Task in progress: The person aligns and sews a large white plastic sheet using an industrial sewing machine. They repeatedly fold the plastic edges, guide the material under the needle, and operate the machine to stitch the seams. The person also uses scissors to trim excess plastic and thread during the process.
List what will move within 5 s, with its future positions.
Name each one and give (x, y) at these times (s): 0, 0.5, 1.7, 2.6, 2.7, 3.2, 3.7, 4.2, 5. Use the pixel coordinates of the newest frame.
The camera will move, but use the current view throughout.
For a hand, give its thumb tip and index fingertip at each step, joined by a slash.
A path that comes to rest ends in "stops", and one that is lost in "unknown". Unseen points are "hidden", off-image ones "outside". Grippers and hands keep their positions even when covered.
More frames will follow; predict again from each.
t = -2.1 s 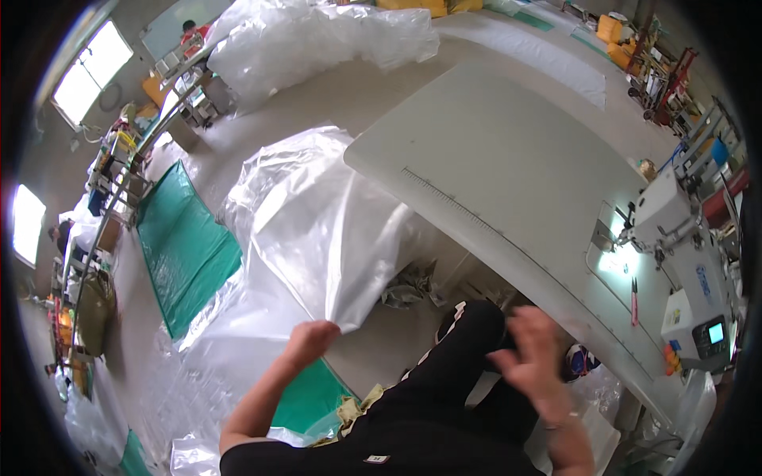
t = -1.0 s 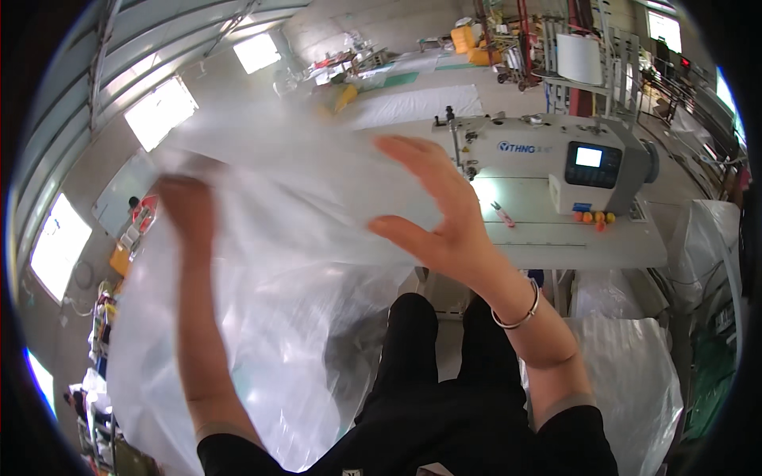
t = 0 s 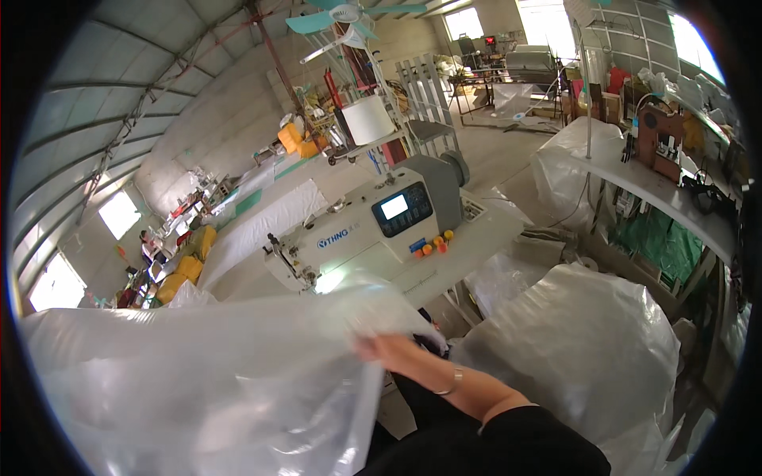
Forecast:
large translucent white plastic sheet: (214, 381) (321, 391) (398, 354) (399, 345) (405, 334) (390, 314) stops
translucent white plastic sheet: (577, 351) (577, 351) (577, 351) (575, 345) (574, 346) (590, 327) (583, 313) (575, 321) (575, 322)
left hand: (57, 368)/(50, 362) (189, 381)/(164, 374) (387, 326)/(382, 303) (391, 319)/(387, 293) (401, 318)/(399, 289) (528, 323)/(523, 295) (521, 354)/(521, 348) (525, 348)/(523, 342) (521, 340)/(522, 344)
right hand: (363, 325)/(350, 327) (467, 326)/(472, 333) (486, 368)/(480, 375) (503, 347)/(510, 345) (506, 345)/(512, 343) (547, 348)/(547, 348) (528, 332)/(530, 340) (525, 340)/(524, 347) (528, 338)/(520, 344)

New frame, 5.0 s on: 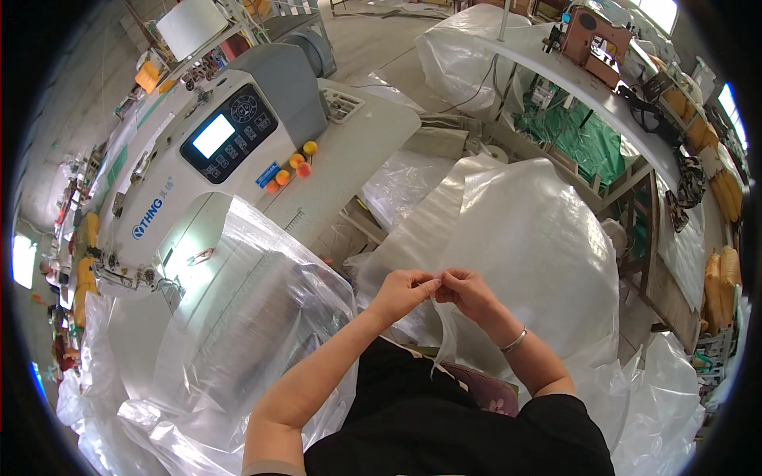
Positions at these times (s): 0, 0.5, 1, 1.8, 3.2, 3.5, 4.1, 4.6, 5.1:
translucent white plastic sheet: (506, 250) (506, 250) (506, 252) (507, 254) (483, 253) (493, 276) (468, 287) (241, 195) hidden
left hand: (438, 282)/(438, 281) (434, 284)/(438, 282) (432, 282)/(436, 278) (435, 288)/(433, 284) (391, 225)/(386, 216) (454, 351)/(455, 345) (481, 378)/(492, 363) unknown
right hand: (444, 272)/(435, 280) (443, 271)/(433, 282) (441, 275)/(433, 282) (436, 275)/(430, 284) (551, 278)/(550, 278) (393, 401)/(396, 394) (510, 279)/(510, 261) (567, 288)/(574, 285) (543, 223)/(550, 210)

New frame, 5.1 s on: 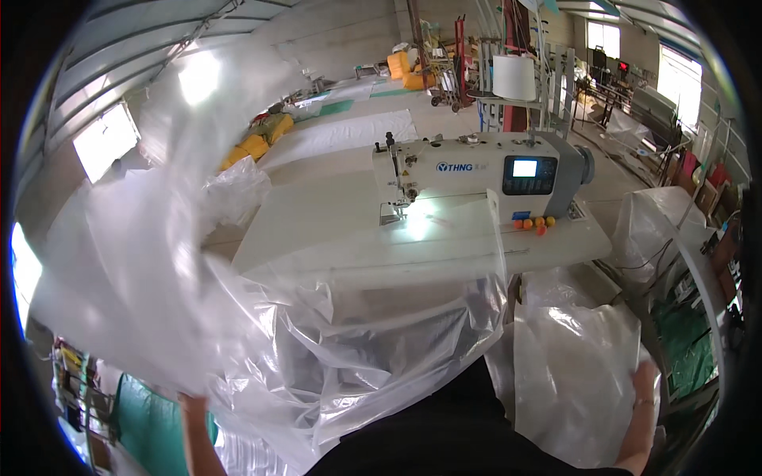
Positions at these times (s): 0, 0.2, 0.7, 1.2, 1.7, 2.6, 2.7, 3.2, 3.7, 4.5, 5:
large translucent white plastic sheet: (357, 351) (357, 351) (357, 351) (354, 352) (369, 335) (360, 334) (370, 323) (377, 313) (375, 323) (313, 341) (330, 318)
translucent white plastic sheet: (155, 262) (286, 312) (314, 315) (386, 345) (399, 332) (390, 320) (399, 311) (406, 301) (404, 311) (345, 333) (360, 317)
left hand: (197, 362)/(184, 339) (287, 433)/(310, 419) (312, 320)/(315, 306) (385, 328)/(392, 298) (382, 269)/(377, 265) (413, 274)/(413, 269) (420, 243)/(421, 239) (430, 234)/(433, 223) (424, 227)/(423, 221) (383, 247)/(380, 247) (401, 238)/(398, 242)
right hand: (628, 376)/(638, 369) (539, 302)/(546, 300) (361, 308)/(363, 300) (503, 372)/(509, 368) (454, 259)/(458, 264) (435, 238)/(437, 241) (436, 237)/(437, 240) (446, 227)/(441, 238) (437, 239)/(433, 245) (395, 377)/(403, 379) (407, 260)/(412, 248)

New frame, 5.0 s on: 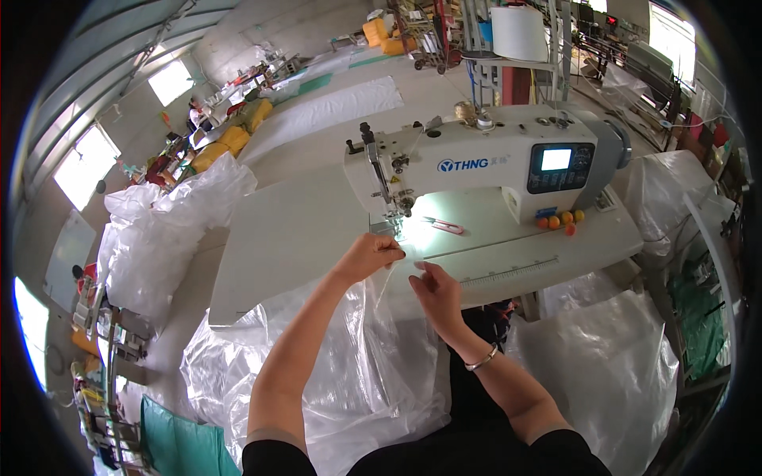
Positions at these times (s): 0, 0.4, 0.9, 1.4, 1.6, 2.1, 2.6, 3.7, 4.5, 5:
left hand: (402, 254)/(399, 258) (401, 247)/(396, 256) (397, 248)/(396, 255) (399, 247)/(394, 261) (402, 246)/(396, 252) (404, 259)/(401, 256) (411, 284)/(402, 253) (407, 268)/(399, 241) (407, 266)/(399, 241) (312, 373)/(286, 338)
right hand: (412, 283)/(418, 265) (409, 276)/(406, 255) (428, 348)/(428, 334) (406, 271)/(403, 254) (411, 273)/(409, 260) (408, 303)/(409, 294) (411, 250)/(404, 246) (417, 204)/(419, 214) (430, 224)/(437, 224) (441, 345)/(446, 311)

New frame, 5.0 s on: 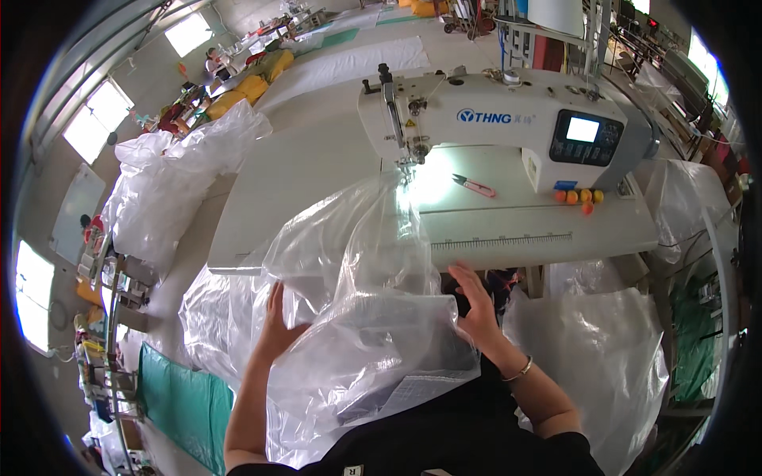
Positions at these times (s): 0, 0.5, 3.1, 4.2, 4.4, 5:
large translucent white plastic sheet: (333, 333) (323, 338) (297, 342) (295, 325) (300, 316) (295, 296)
translucent white plastic sheet: (363, 303) (352, 314) (321, 306) (326, 293) (326, 285) (323, 260)
left hand: (307, 322)/(283, 284) (252, 336)/(254, 338) (399, 384)/(400, 382) (415, 391)/(410, 389) (412, 377)/(411, 370) (366, 338)/(361, 307)
right hand: (440, 306)/(450, 271) (402, 378)/(404, 375) (392, 419)/(403, 409) (420, 282)/(423, 261) (419, 308)/(419, 285) (408, 258)/(413, 254)

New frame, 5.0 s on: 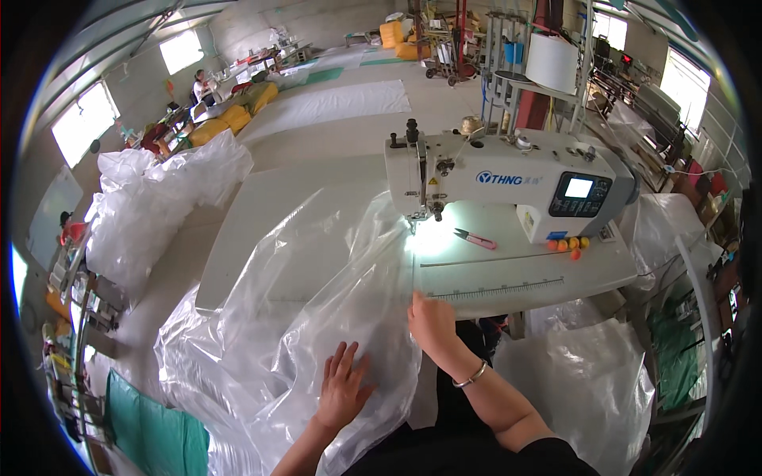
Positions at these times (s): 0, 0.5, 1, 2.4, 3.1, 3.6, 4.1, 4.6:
large translucent white plastic sheet: (298, 345) (293, 327) (302, 353) (322, 401) (307, 391) (298, 389) (296, 367) (292, 347)
translucent white plastic sheet: (327, 309) (318, 286) (332, 314) (347, 365) (331, 355) (323, 349) (326, 333) (325, 314)
left hand: (372, 387)/(369, 357) (372, 327)/(369, 298) (400, 465)/(406, 420) (422, 456)/(424, 434) (405, 443)/(413, 436) (390, 445)/(389, 443) (424, 451)/(426, 446) (412, 437)/(420, 434)
right hand: (412, 308)/(418, 304) (411, 261)/(416, 264) (406, 354)/(409, 336) outside/(432, 473) outside/(415, 468) (419, 403)/(417, 408) (424, 320)/(422, 326) (422, 274)/(425, 271)

